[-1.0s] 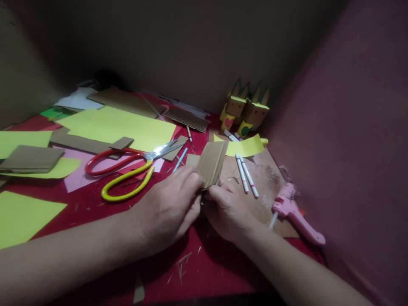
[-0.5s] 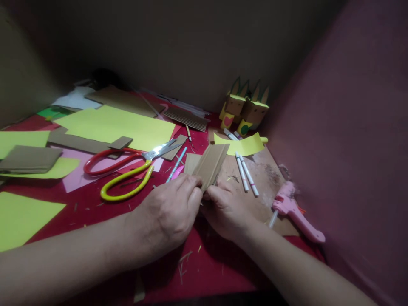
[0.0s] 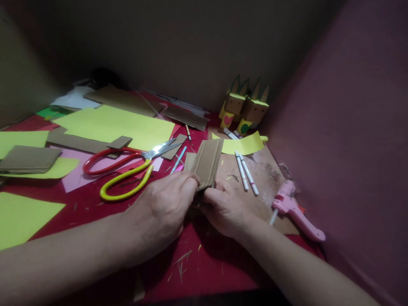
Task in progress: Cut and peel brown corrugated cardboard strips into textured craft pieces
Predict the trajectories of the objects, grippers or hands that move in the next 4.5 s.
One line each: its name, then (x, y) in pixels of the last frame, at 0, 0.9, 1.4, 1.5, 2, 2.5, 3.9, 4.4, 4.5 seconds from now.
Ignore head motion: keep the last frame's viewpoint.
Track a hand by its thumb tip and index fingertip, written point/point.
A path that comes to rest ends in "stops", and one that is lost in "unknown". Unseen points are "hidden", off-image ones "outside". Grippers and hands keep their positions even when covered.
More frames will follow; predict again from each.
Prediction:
right hand: (197, 201)/(199, 185) (203, 189)/(204, 172) (200, 190)/(199, 180) (200, 191)/(199, 180) (197, 193)/(198, 178) (197, 191)/(199, 179) (194, 189)/(194, 177) (199, 185)/(199, 175) (201, 187)/(200, 173)

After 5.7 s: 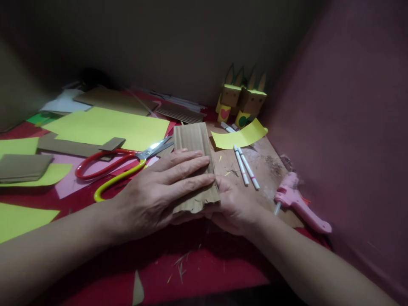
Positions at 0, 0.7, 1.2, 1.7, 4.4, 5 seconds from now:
corrugated cardboard strip: (195, 168) (192, 186) (186, 195) (180, 186) hidden (165, 165)
thin brown cardboard liner sheet: hidden hidden hidden hidden (199, 225) (219, 204)
right hand: (191, 215)/(189, 196) (192, 209)/(192, 192) (185, 212)/(179, 216) (185, 212)/(175, 203) (192, 194)/(169, 196) (203, 176)/(188, 171)

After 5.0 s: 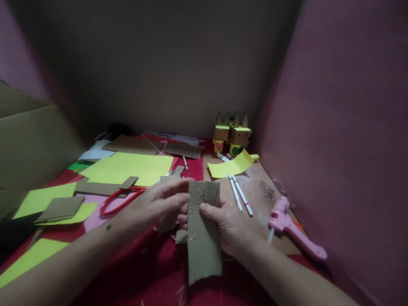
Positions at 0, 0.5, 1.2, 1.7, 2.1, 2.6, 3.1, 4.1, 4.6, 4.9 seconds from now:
corrugated cardboard strip: (170, 200) (187, 190) (184, 190) (171, 199) (169, 192) (187, 188) (182, 198) (178, 218) (175, 214) (179, 190)
thin brown cardboard liner sheet: (204, 231) (194, 233) (187, 233) (219, 175) (214, 178) stops
left hand: (188, 194)/(194, 188) (200, 183)/(199, 187) (192, 172)/(192, 178) (175, 232)/(183, 203) (162, 227)/(181, 210) (186, 206)/(184, 212) (185, 210)/(192, 202) (180, 189)/(186, 199) (169, 181)/(171, 186) (160, 182)/(158, 184)
right hand: (196, 208)/(187, 204) (189, 222)/(173, 229) (183, 220)/(181, 234) (215, 175)/(210, 180) (194, 198)/(188, 213) (181, 210)/(181, 202) (173, 235)/(178, 213) (164, 252)/(167, 240) (167, 250)/(167, 241) (197, 193)/(194, 194)

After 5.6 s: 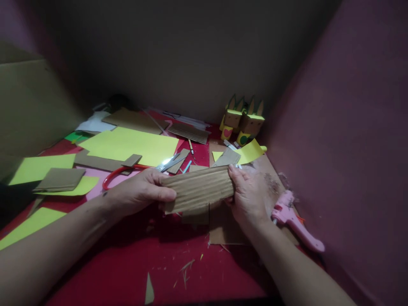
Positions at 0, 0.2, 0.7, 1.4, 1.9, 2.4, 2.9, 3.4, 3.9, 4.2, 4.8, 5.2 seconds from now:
corrugated cardboard strip: (198, 189) (200, 185) (205, 178) (189, 211) (184, 202) (184, 191) (185, 183) (189, 176) (200, 193) (203, 194) (207, 203) (202, 214)
left hand: (178, 196)/(181, 196) (179, 195)/(178, 201) (168, 185)/(178, 170) (186, 184)/(186, 185) (185, 173)/(187, 173) (193, 189)/(196, 193) (196, 195)/(195, 198) (195, 200)/(191, 213) (203, 217)/(203, 215) (202, 223)/(192, 235) (199, 223)/(195, 217) (204, 222)/(200, 225)
right hand: (229, 164)/(229, 180) (234, 162)/(232, 174) (243, 167)/(222, 165) (197, 204)/(196, 199) (189, 206)/(189, 206) (186, 207)/(186, 215) (182, 217)/(184, 232) (185, 208)/(191, 215) (196, 198)/(193, 190) (200, 196)/(198, 194) (205, 190)/(200, 188) (208, 185)/(198, 185)

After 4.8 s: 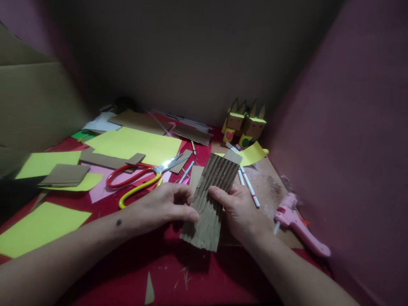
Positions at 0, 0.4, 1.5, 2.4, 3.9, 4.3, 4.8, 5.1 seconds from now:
corrugated cardboard strip: (210, 201) (204, 212) (206, 219) (206, 224) (182, 192) (197, 175) (199, 166) (212, 195)
left hand: (201, 221)/(198, 216) (207, 220)/(202, 223) (212, 181)/(206, 189) (208, 183)/(204, 193) (188, 152)/(189, 159) (205, 178)/(201, 188) (205, 186)/(199, 194) (210, 215)/(207, 219)
right hand: (208, 188)/(203, 186) (212, 182)/(201, 183) (207, 176)/(203, 179) (202, 181)/(202, 184) (189, 211)/(180, 215) (195, 188)/(187, 196) (196, 189)/(187, 201) (216, 172)/(212, 171)

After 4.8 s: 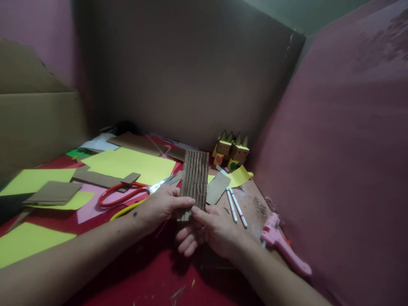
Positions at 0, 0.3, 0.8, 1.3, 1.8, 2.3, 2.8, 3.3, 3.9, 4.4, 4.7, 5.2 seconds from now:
corrugated cardboard strip: (194, 185) (205, 212) (206, 222) (203, 220) (201, 224) (190, 234) (188, 214) (190, 234) (191, 244) (198, 230) (200, 226) (194, 221)
left hand: (199, 204)/(193, 212) (202, 232)/(199, 237) (214, 244)/(209, 244) (212, 221)/(201, 235) (211, 218)/(200, 236) (207, 208)/(199, 228) (198, 187)/(191, 198) (200, 196)/(193, 202) (200, 198)/(197, 203) (201, 197)/(198, 202) (203, 205)/(202, 205) (202, 204)/(202, 202)
right hand: (191, 206)/(181, 220) (209, 190)/(205, 190) (210, 194)/(208, 186) (202, 201)/(198, 195) (214, 187)/(210, 190) (210, 190)/(199, 192) (189, 216)/(191, 225) (195, 206)/(188, 215) (202, 198)/(196, 207) (199, 205)/(193, 208) (196, 213)/(193, 210) (191, 217)/(187, 215)

